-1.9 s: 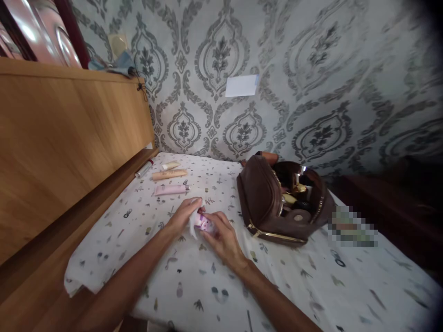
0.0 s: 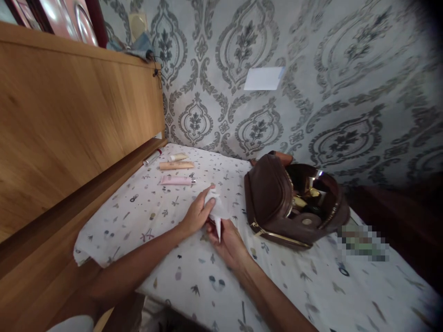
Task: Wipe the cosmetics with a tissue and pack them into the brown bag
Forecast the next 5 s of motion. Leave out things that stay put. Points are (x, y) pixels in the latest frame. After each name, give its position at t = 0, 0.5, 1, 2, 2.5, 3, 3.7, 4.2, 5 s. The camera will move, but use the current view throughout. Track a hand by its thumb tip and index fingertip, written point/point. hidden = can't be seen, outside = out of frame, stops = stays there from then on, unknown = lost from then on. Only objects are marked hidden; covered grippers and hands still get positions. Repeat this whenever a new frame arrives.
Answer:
white and pink cosmetic tube: hidden hidden (203, 234) (227, 205) (227, 207) (226, 212) (212, 197) (215, 209) (232, 196)
white tissue: (217, 208) (222, 225) (217, 216) (208, 201) (220, 207) (213, 200) (233, 223) (198, 197) (233, 212)
left hand: (214, 198)/(216, 188) (226, 216)/(229, 201) unknown
right hand: (216, 208)/(213, 214) (224, 208)/(211, 208) (210, 215)/(204, 213) (237, 200)/(240, 191) (224, 207)/(233, 203) (224, 209)/(228, 210) (226, 210)/(227, 213) (225, 210)/(218, 214) (235, 208)/(228, 203)

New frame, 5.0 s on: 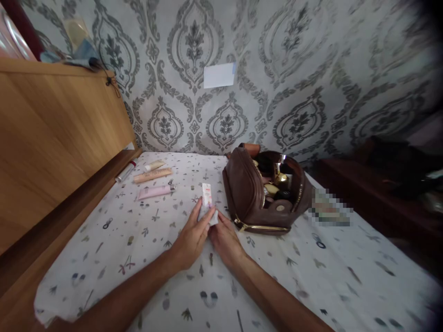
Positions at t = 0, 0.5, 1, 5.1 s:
white and pink cosmetic tube: (208, 199) (194, 220) (201, 219) hidden
white tissue: (211, 217) (179, 202) (183, 217) hidden
left hand: (209, 225)/(214, 207) (185, 199)/(186, 194) (186, 205)/(181, 198) unknown
right hand: (211, 212)/(206, 207) (197, 219)/(193, 224) (203, 227)/(196, 216) (260, 153)/(256, 153)

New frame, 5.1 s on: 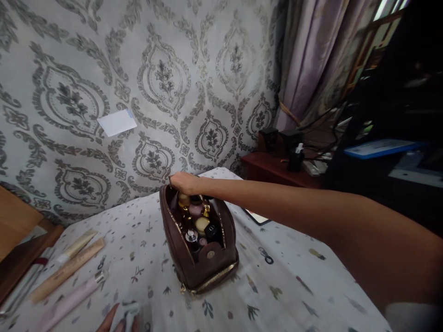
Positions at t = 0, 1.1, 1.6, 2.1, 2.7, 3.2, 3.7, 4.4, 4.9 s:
silver bottle with red band: (25, 285) (25, 285) (25, 285) (25, 285) (25, 285) (25, 285) (25, 285) (25, 285) (30, 274)
long peach cosmetic tube: (67, 270) (67, 270) (67, 270) (67, 270) (60, 271) (68, 270) (60, 277) (66, 273) (66, 273)
right hand: (178, 188)/(177, 188) (175, 179)/(171, 182) (128, 237)/(134, 243) (69, 286)/(71, 284) (75, 268)/(76, 258) (81, 270)/(81, 259) (80, 294)/(77, 286) outside outside

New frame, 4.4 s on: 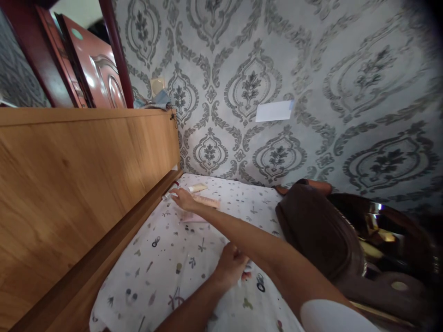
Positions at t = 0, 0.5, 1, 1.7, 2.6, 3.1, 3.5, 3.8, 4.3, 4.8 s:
white tissue: (247, 267) hidden hidden (245, 258) (261, 260) (271, 261) (251, 254) (265, 271) (254, 256) (261, 297)
silver bottle with red band: (170, 191) (174, 188) (195, 192) (246, 250) (250, 270) (261, 265) (251, 267) (252, 256) (251, 263) (243, 286)
right hand: (173, 196)/(169, 194) (165, 196)/(166, 195) (198, 205)/(200, 198) (267, 316)/(265, 284) (269, 310)/(275, 311) (282, 309)/(274, 298) (300, 317)/(273, 299) (299, 302)/(280, 297) (305, 309)/(269, 305) (310, 288)/(282, 277)

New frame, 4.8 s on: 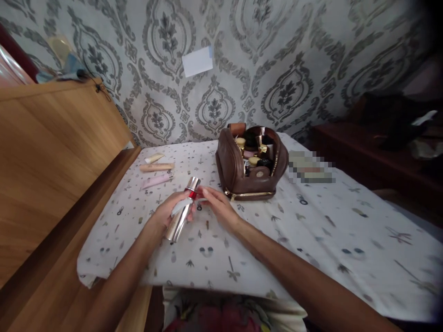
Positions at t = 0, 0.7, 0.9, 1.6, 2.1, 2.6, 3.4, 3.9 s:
white tissue: (179, 207) (174, 227) (177, 219) (183, 225) (171, 190) (174, 201) (174, 203) (171, 206)
silver bottle with red band: (183, 210) (191, 207) (194, 202) (191, 198) stops
left hand: (190, 190)/(196, 198) (188, 220)/(189, 216) (191, 219)/(188, 216) (194, 227)/(196, 211) (174, 176)/(179, 171) (177, 184)/(176, 185) (177, 185)/(179, 186) (178, 187)/(178, 185)
right hand: (202, 190)/(196, 193) (202, 192)/(204, 193) (202, 192)/(202, 191) (194, 204)/(189, 204) (197, 196)/(198, 198) (196, 207)/(196, 197) stops

